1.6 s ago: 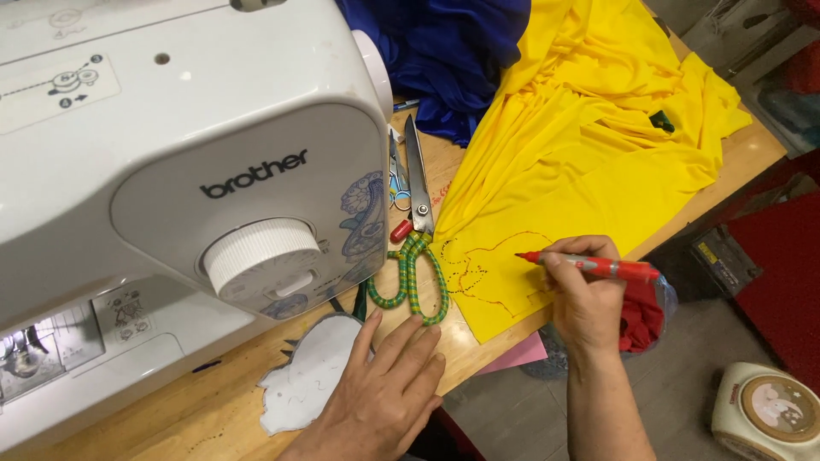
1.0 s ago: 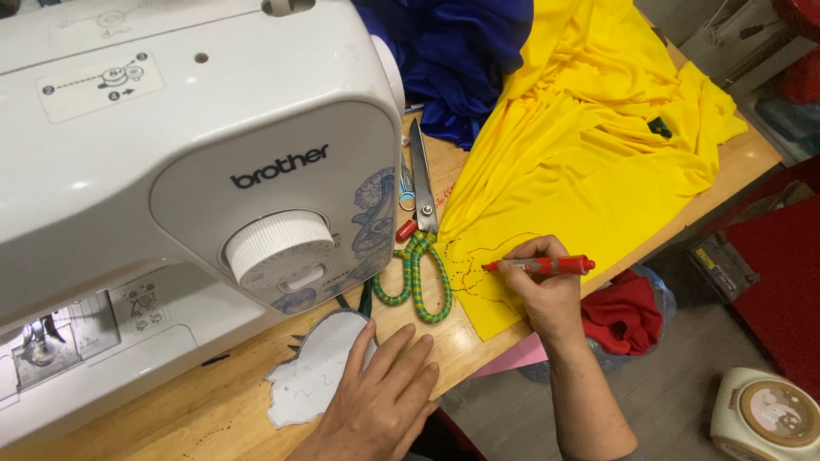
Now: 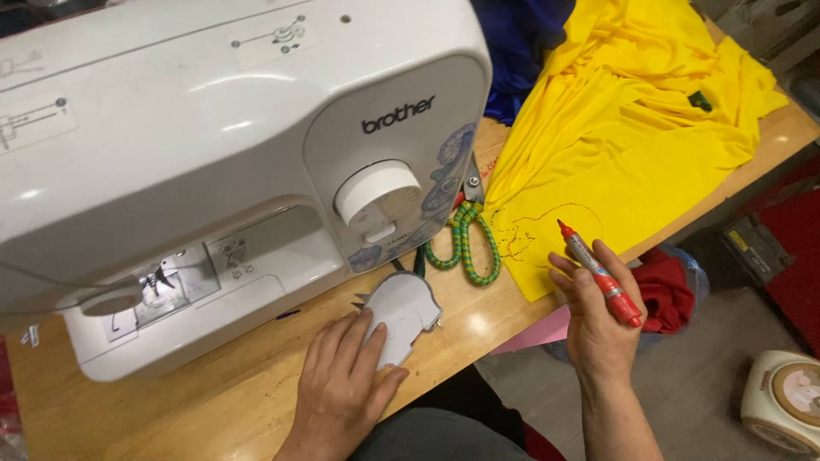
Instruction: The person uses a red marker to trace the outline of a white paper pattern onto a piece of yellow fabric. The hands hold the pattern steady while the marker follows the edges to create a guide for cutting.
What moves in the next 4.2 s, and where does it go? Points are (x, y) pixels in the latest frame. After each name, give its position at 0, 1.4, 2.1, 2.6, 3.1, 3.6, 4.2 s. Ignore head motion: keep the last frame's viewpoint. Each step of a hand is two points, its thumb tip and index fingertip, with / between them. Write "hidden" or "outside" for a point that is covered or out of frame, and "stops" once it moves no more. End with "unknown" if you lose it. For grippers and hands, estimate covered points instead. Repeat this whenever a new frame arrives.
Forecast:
red marker: (600, 274) (479, 285) (545, 289) (525, 295) (494, 303) (492, 301) (506, 301)
white pig-shaped paper pattern: (396, 319) (400, 318) (453, 303) (412, 319) (385, 329) (386, 329) (395, 328)
left hand: (407, 365)/(382, 330) (364, 356)/(339, 329) (408, 327)/(404, 310) (376, 341)/(367, 319) (348, 350)/(342, 328) (348, 349)/(346, 341) (348, 345)/(346, 336)
right hand: (579, 273)/(594, 242) (442, 308)/(460, 276) (502, 306)/(531, 277) (488, 311)/(502, 283) (463, 318)/(473, 292) (461, 317)/(471, 292) (483, 316)/(487, 286)

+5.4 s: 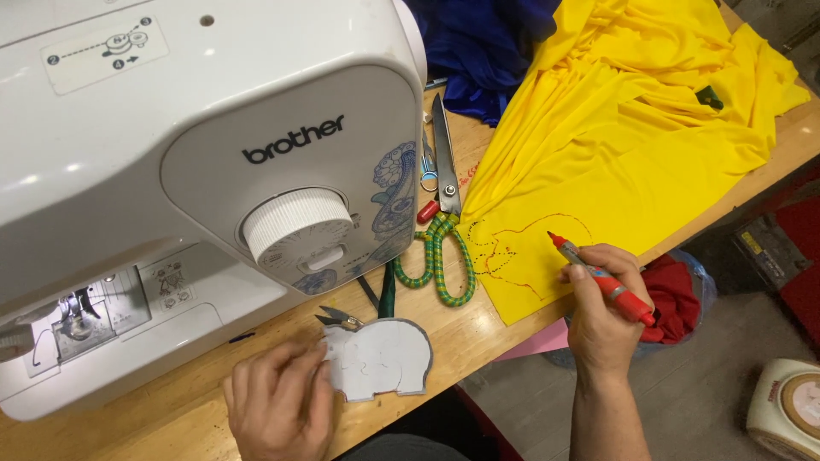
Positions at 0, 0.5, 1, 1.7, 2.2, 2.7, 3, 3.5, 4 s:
red marker: (602, 279) (603, 251) (597, 239) (588, 238) (588, 237) (626, 224) (630, 226) (616, 163) (602, 164)
white pig-shaped paper pattern: (377, 359) (369, 359) (369, 359) (369, 359) (369, 359) (407, 360) (511, 271) (520, 182) (515, 187)
left hand: (324, 364)/(322, 349) (558, 384)/(558, 317) (575, 348)/(553, 276) (572, 344)/(544, 283) (538, 344)/(543, 329) (407, 341)/(396, 346) (513, 246)/(515, 248) (526, 254)/(527, 229) (526, 266)/(504, 233)
right hand: (574, 266)/(581, 257) (572, 240)/(597, 236) (564, 234)/(588, 226) (556, 236)/(582, 227) (557, 234)/(585, 227) (599, 223)/(617, 201) (596, 250)/(615, 220) (568, 177)/(600, 148) (559, 184)/(584, 152)

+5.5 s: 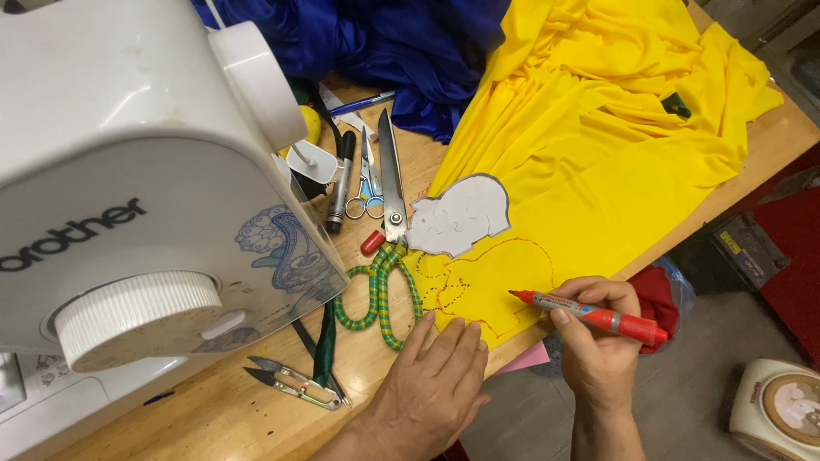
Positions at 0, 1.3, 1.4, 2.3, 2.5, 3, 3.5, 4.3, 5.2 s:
red marker: (588, 314) (555, 323) (548, 320) (542, 337) (543, 337) (547, 337) (565, 320) (510, 294) (514, 294)
left hand: (489, 395)/(485, 347) (480, 387)/(471, 352) (480, 385)/(468, 354) (475, 377)/(462, 350) (475, 375)/(462, 348) (474, 374)/(460, 343) (470, 375)/(456, 338) (468, 366)/(441, 310) (456, 334)/(424, 277)
right hand: (555, 309)/(581, 300) (521, 320)/(542, 311) (513, 317)/(532, 308) (509, 331)/(529, 324) (508, 331)/(529, 322) (514, 330)/(535, 323) (533, 311)/(555, 306) (477, 291)/(496, 280) (480, 288)/(498, 280)

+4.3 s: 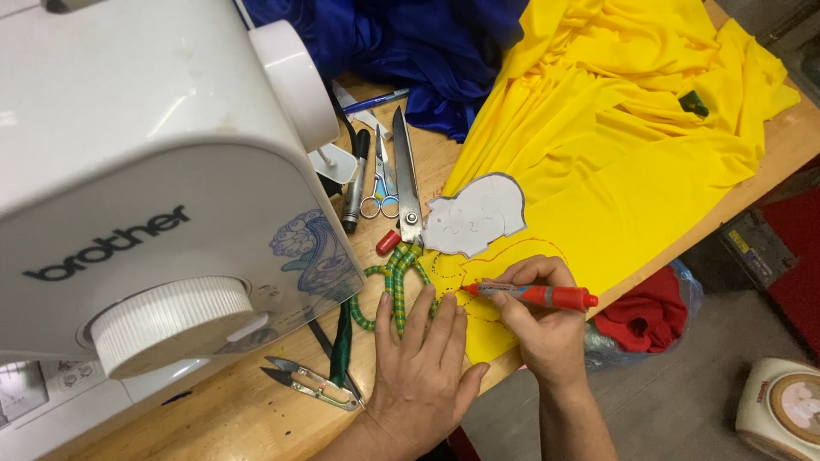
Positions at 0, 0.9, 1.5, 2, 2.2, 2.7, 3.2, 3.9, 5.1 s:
left hand: (487, 367)/(460, 311) (476, 335)/(443, 277) (472, 306)/(435, 246) (462, 339)/(455, 296) (459, 340)/(453, 300) (457, 337)/(445, 317) (450, 336)/(445, 315) (466, 348)/(455, 302) (464, 346)/(455, 300)

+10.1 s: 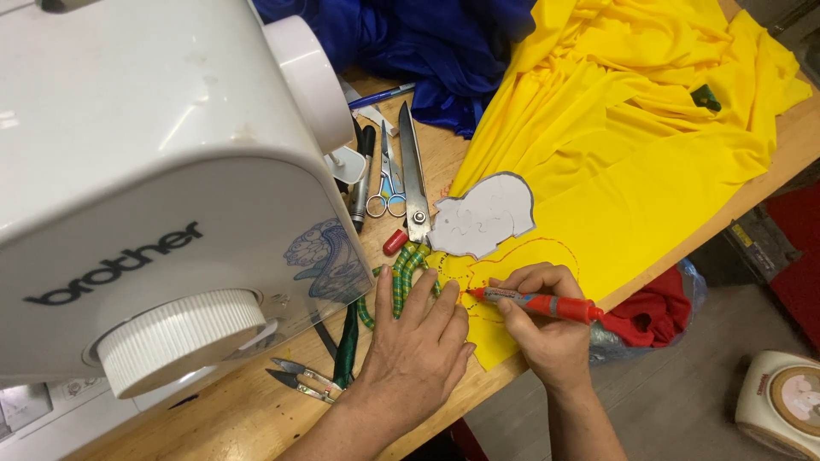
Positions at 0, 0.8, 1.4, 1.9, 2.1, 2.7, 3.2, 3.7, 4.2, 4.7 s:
red marker: (536, 302) (540, 299) (580, 290) (628, 294) (612, 294) (591, 292) (591, 290) (590, 293) (538, 308) (535, 310)
left hand: (470, 348)/(459, 312) (470, 349)/(459, 315) (489, 374)/(478, 361) (492, 394)/(492, 377) (483, 385)/(489, 370) (496, 391)/(490, 342) (484, 318)/(444, 249) (469, 343)/(462, 294) (469, 352)/(464, 311) (471, 341)/(460, 284)
right hand: (501, 300)/(518, 289) (505, 293)/(525, 284) (555, 283)/(578, 278) (605, 283)/(629, 282) (589, 279)/(611, 277) (560, 278)/(583, 277) (560, 277)/(582, 274) (558, 278)/(583, 275) (503, 304)/(524, 294) (501, 304)/(521, 296)

